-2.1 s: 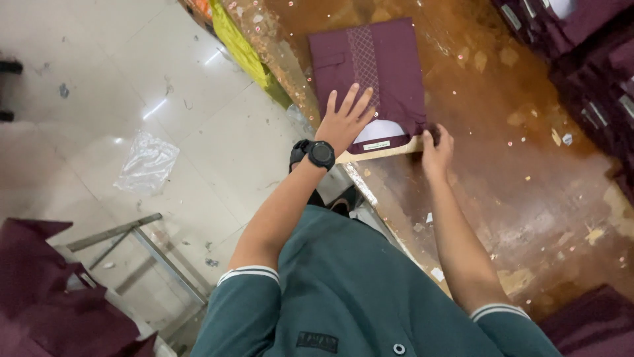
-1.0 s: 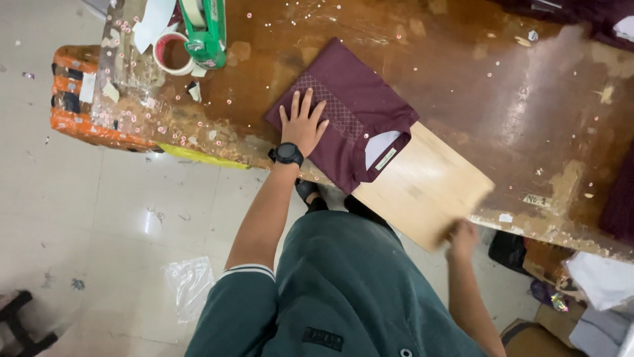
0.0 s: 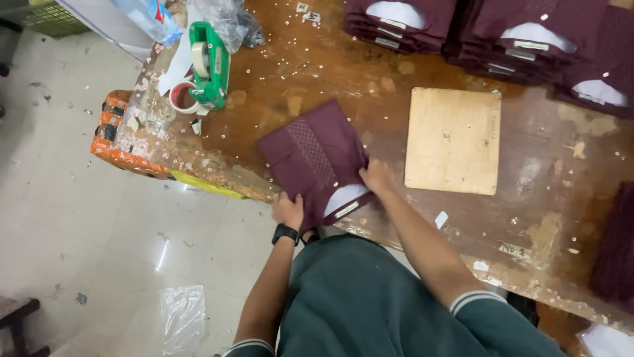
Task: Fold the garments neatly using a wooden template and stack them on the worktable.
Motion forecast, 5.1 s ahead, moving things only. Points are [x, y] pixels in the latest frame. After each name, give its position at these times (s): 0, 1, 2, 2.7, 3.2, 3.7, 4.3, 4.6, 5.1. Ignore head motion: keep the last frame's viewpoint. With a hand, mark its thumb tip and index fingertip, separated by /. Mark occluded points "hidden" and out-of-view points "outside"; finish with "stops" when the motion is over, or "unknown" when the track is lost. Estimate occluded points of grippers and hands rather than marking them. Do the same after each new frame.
maroon shirt with patterned placket: [317, 164] [375, 192] [401, 146] [414, 160] [534, 179] [630, 135] outside stops
left hand: [299, 197]/[289, 199] [337, 200]/[327, 188] [366, 150]/[360, 133] [382, 161]/[379, 145] [503, 178]/[497, 160] [627, 118]/[625, 99] [616, 92]/[616, 67] [552, 182]/[558, 163] [467, 241]/[461, 219]
right hand: [361, 172]/[368, 167] [420, 193]/[432, 165] [432, 165]/[435, 155] [454, 175]/[455, 165] [591, 199]/[586, 190] outside outside [580, 186]/[596, 171] [502, 224]/[496, 215]

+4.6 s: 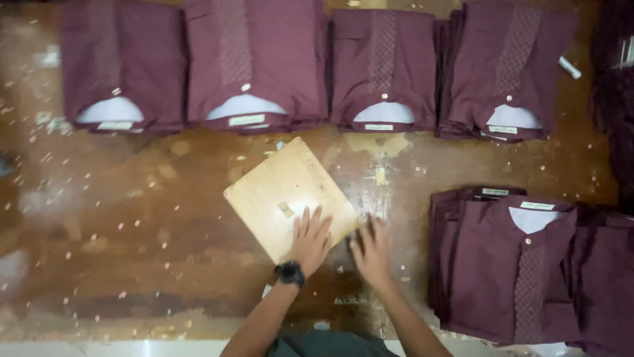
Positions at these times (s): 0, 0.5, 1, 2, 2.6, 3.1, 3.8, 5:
left hand: [331, 238]/[331, 217] [273, 322]/[261, 300] outside outside outside outside outside outside
right hand: [351, 239]/[358, 222] [277, 311]/[271, 301] outside outside outside outside outside outside

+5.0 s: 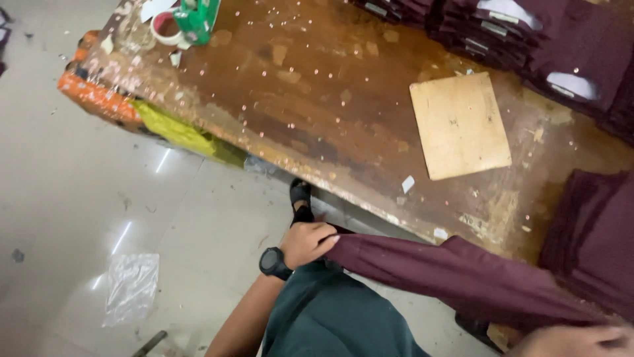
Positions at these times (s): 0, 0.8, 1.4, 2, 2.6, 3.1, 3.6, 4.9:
wooden template board: [460, 125] [460, 125] [460, 125] hidden hidden [612, 94] [324, 116] [301, 104]
maroon shirt with patterned placket: [471, 278] [359, 112] [393, 116] [389, 128] [396, 126] [385, 121] [385, 121] [390, 137]
left hand: [336, 234]/[333, 234] [295, 86]/[297, 73] [348, 88]/[346, 72] [421, 148]/[426, 134] [422, 153]/[423, 135] [332, 118]/[337, 107] [222, 91]/[238, 94] [267, 179]/[262, 167]
right hand: [598, 324]/[604, 318] [393, 134]/[407, 121] [462, 136]/[477, 126] [513, 159]/[515, 158] [523, 161]/[543, 155] outside [377, 78]/[380, 77] [421, 235]/[406, 234]

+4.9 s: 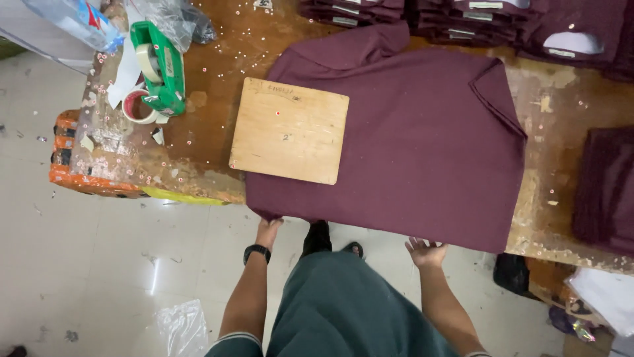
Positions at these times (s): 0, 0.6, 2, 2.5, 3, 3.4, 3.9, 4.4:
maroon shirt with patterned placket: [391, 144] [402, 146] [408, 101] [402, 94] [394, 138] [394, 143] stops
left hand: [283, 222]/[274, 209] [268, 191]/[251, 177] [320, 31]/[311, 21] [311, 40]/[300, 39] [280, 134]/[281, 130] [297, 123]/[288, 123] [286, 139]/[284, 132] [358, 160]/[359, 142]
right hand: [448, 237]/[432, 235] [506, 244]/[508, 248] [496, 69]/[511, 61] [510, 78]/[520, 68] [484, 164]/[500, 159] [360, 114]/[364, 106] [361, 144]/[359, 137] [401, 140]/[404, 121]

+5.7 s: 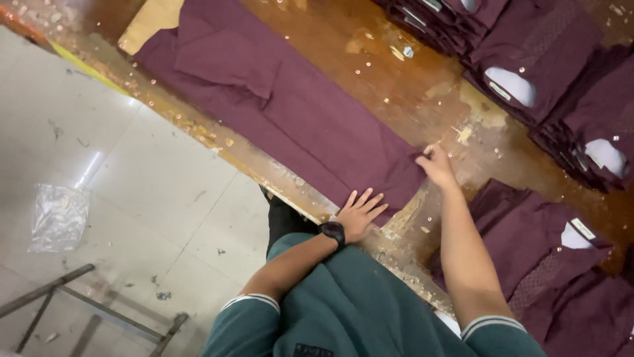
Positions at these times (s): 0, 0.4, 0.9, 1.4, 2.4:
maroon shirt with patterned placket: [287, 109] [256, 98] [258, 92] [262, 87] [264, 88]
left hand: [373, 225]/[386, 205] [296, 158]/[287, 156] [322, 176]/[319, 168] [324, 176]/[322, 177] [307, 171]/[301, 153]
right hand: [417, 161]/[424, 154] [347, 121]/[348, 101] [357, 158]/[362, 154] [348, 154]/[357, 156] [351, 156]/[365, 149]

